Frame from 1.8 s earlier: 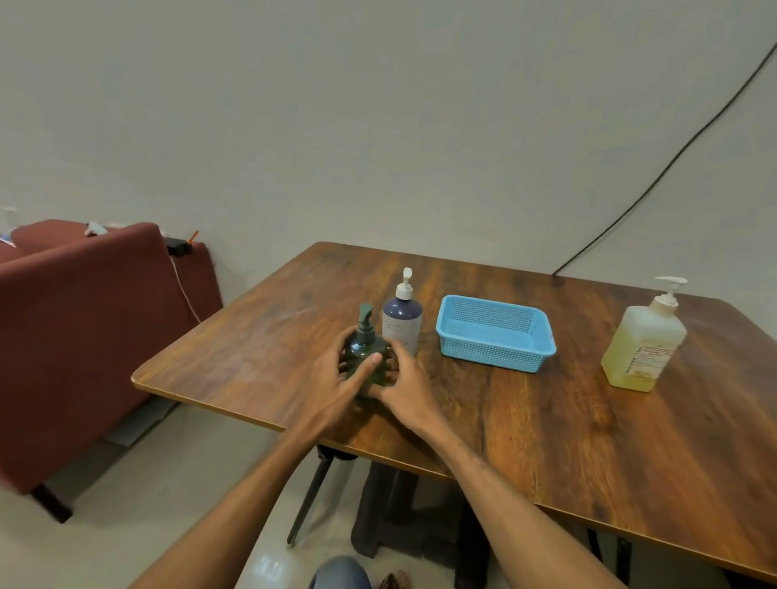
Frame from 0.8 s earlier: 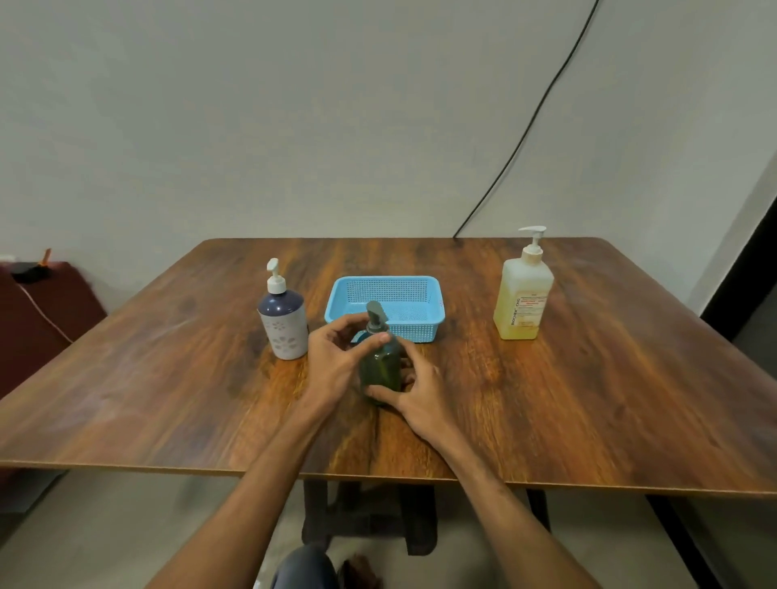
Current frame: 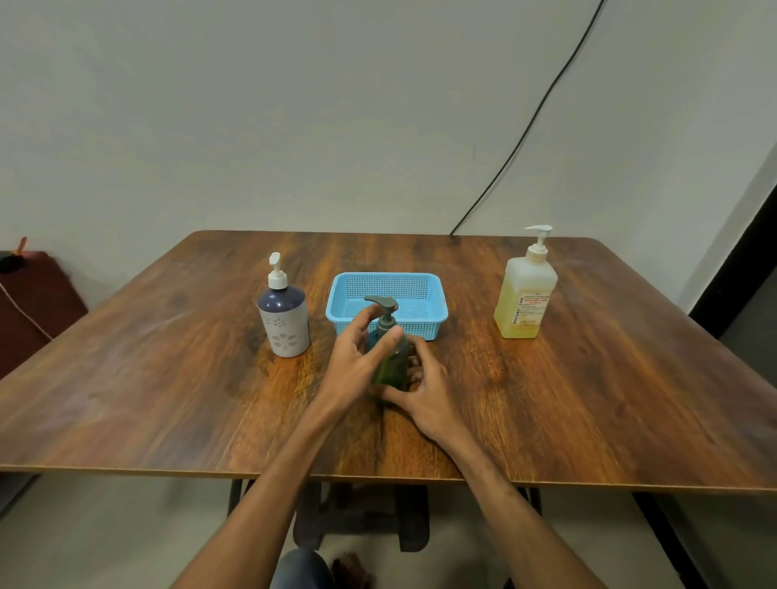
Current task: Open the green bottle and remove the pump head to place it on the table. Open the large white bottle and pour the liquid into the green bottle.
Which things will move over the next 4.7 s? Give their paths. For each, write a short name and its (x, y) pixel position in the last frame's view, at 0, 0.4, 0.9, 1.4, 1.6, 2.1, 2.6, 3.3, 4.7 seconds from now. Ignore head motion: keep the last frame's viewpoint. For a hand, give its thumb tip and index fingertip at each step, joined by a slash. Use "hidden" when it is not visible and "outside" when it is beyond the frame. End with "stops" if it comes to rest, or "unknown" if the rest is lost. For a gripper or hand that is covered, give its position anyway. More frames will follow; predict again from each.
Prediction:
green pump head with yellow tube: (386, 313) (387, 315) (389, 311) (390, 311) (389, 311) (342, 255) (312, 351) (322, 384) (317, 389)
left hand: (400, 330)/(395, 304) (400, 331)/(384, 307) (397, 332)/(383, 303) (398, 332)/(386, 303) (392, 330)/(385, 306) (358, 269)/(337, 246) (331, 354)/(318, 337) (336, 386)/(327, 373) (489, 330)/(486, 313)
right hand: (375, 385)/(396, 333) (374, 382)/(397, 331) (375, 382)/(398, 332) (377, 383)/(399, 332) (377, 383)/(399, 334) (372, 382)/(398, 334) (373, 384)/(399, 335) (373, 384)/(400, 336) (499, 303)/(544, 276)

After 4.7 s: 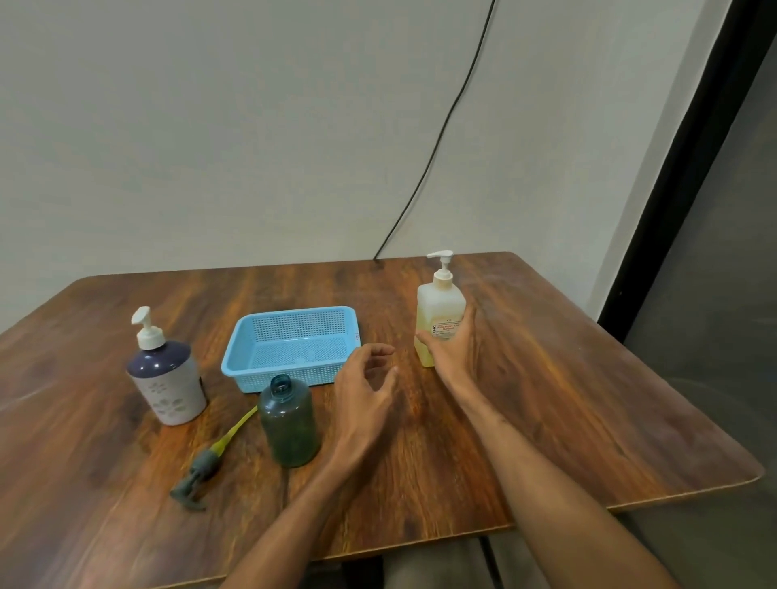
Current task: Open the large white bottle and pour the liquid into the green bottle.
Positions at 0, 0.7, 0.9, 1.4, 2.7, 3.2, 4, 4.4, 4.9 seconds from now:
large white bottle: (441, 322) (408, 407) (394, 431) (389, 442) (387, 435) stops
white pump head with tube: (443, 272) (410, 341) (395, 360) (390, 368) (389, 363) stops
left hand: (399, 367)/(393, 349) (352, 440)/(342, 414) (323, 465)/(311, 437) (364, 459)/(341, 423) (410, 443)/(366, 374) stops
right hand: (414, 333)/(455, 300) (381, 419)/(426, 371) (365, 443)/(412, 391) (353, 459)/(407, 390) (380, 379)/(386, 357) (382, 376)/(387, 352) (381, 374)/(389, 348) (384, 368)/(390, 346) (386, 365)/(395, 331)

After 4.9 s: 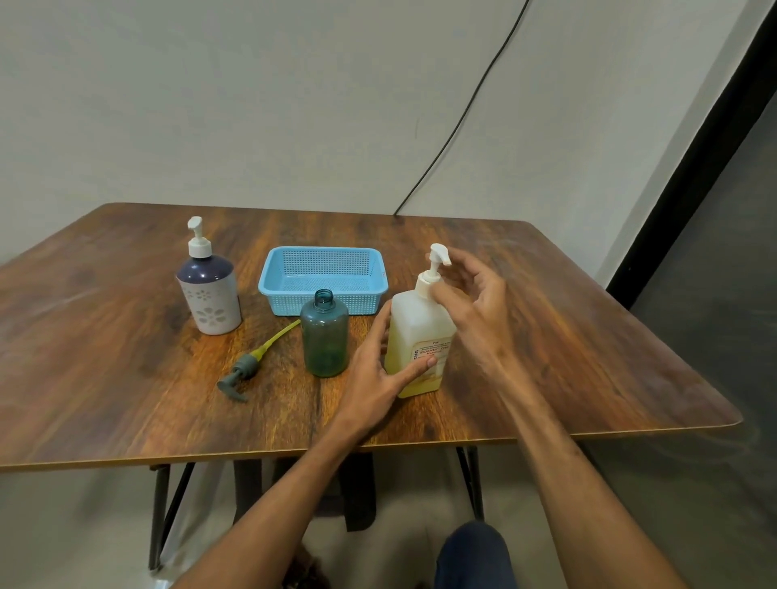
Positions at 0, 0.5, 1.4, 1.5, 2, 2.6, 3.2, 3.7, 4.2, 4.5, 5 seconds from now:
large white bottle: (420, 342) (417, 344) (421, 340) (420, 339) (421, 340) (421, 340) (421, 341) (421, 338) (416, 334) (401, 312) (384, 303)
white pump head with tube: (431, 274) (430, 274) (481, 215) (488, 209) (553, 167) (480, 298) (457, 352) (467, 369) stops
left hand: (435, 357)/(395, 296) (432, 356)/(396, 295) (435, 358)/(397, 296) (433, 358)/(398, 295) (436, 358)/(396, 296) (436, 360)/(397, 297) (435, 360)/(396, 297) (433, 358)/(392, 296) (351, 343)/(296, 302) (353, 341)/(308, 290) (347, 340)/(305, 285)
right hand: (426, 282)/(434, 254) (409, 286)/(430, 268) (468, 222)/(473, 204) (476, 215)/(484, 198) (539, 171)/(548, 153) (464, 300)/(480, 282) (438, 358)/(458, 329) (416, 362)/(447, 301) (385, 352)/(427, 296) (375, 344)/(405, 276) (374, 341)/(389, 268)

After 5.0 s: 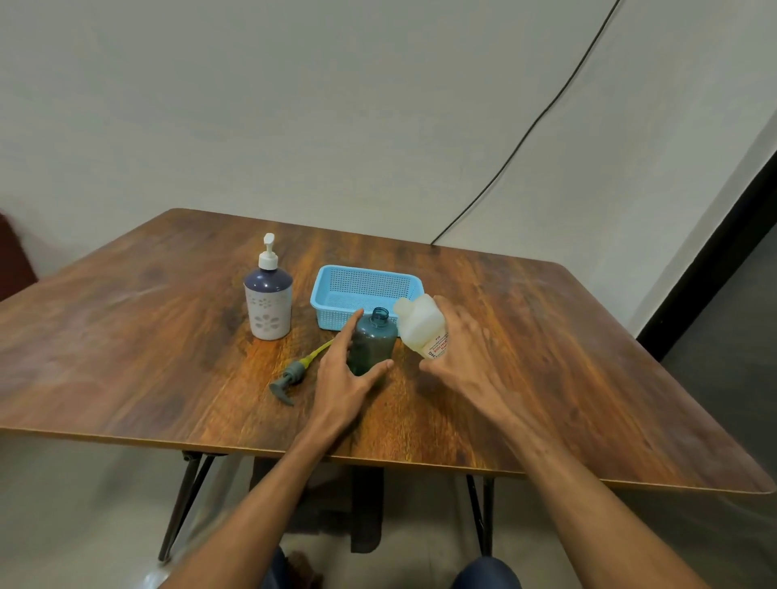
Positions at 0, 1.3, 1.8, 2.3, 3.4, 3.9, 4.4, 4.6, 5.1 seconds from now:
large white bottle: (427, 330) (440, 320) stops
right hand: (414, 365)/(434, 299) (442, 349)/(437, 285) (443, 350)/(438, 285) (444, 349)/(438, 284) stops

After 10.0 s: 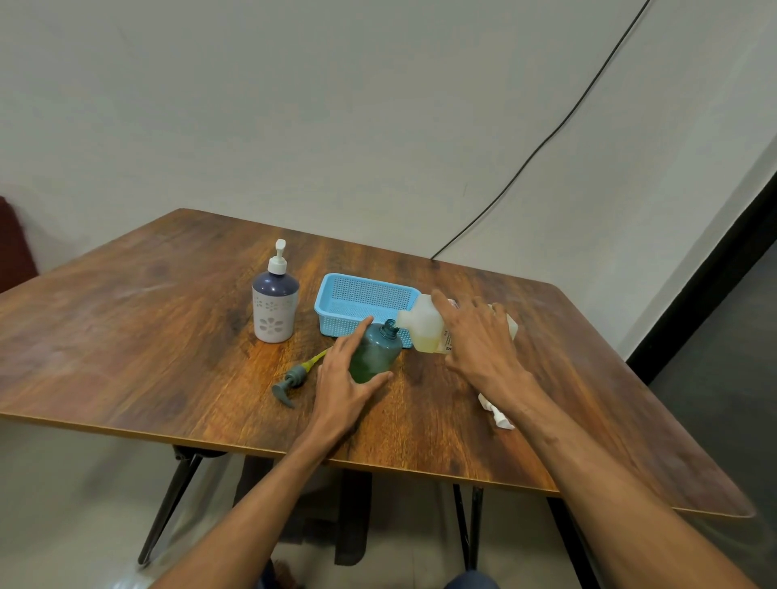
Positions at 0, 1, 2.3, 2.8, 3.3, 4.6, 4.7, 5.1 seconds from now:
large white bottle: (442, 325) (443, 325) (443, 325) (444, 325) (445, 325) (441, 354) (445, 358) (456, 362)
right hand: (444, 352)/(437, 291) (446, 352)/(438, 291) (446, 352)/(438, 291) (447, 351)/(439, 290) (447, 351)/(439, 289) (415, 372)/(447, 328) (419, 372)/(453, 330) (428, 374)/(467, 338)

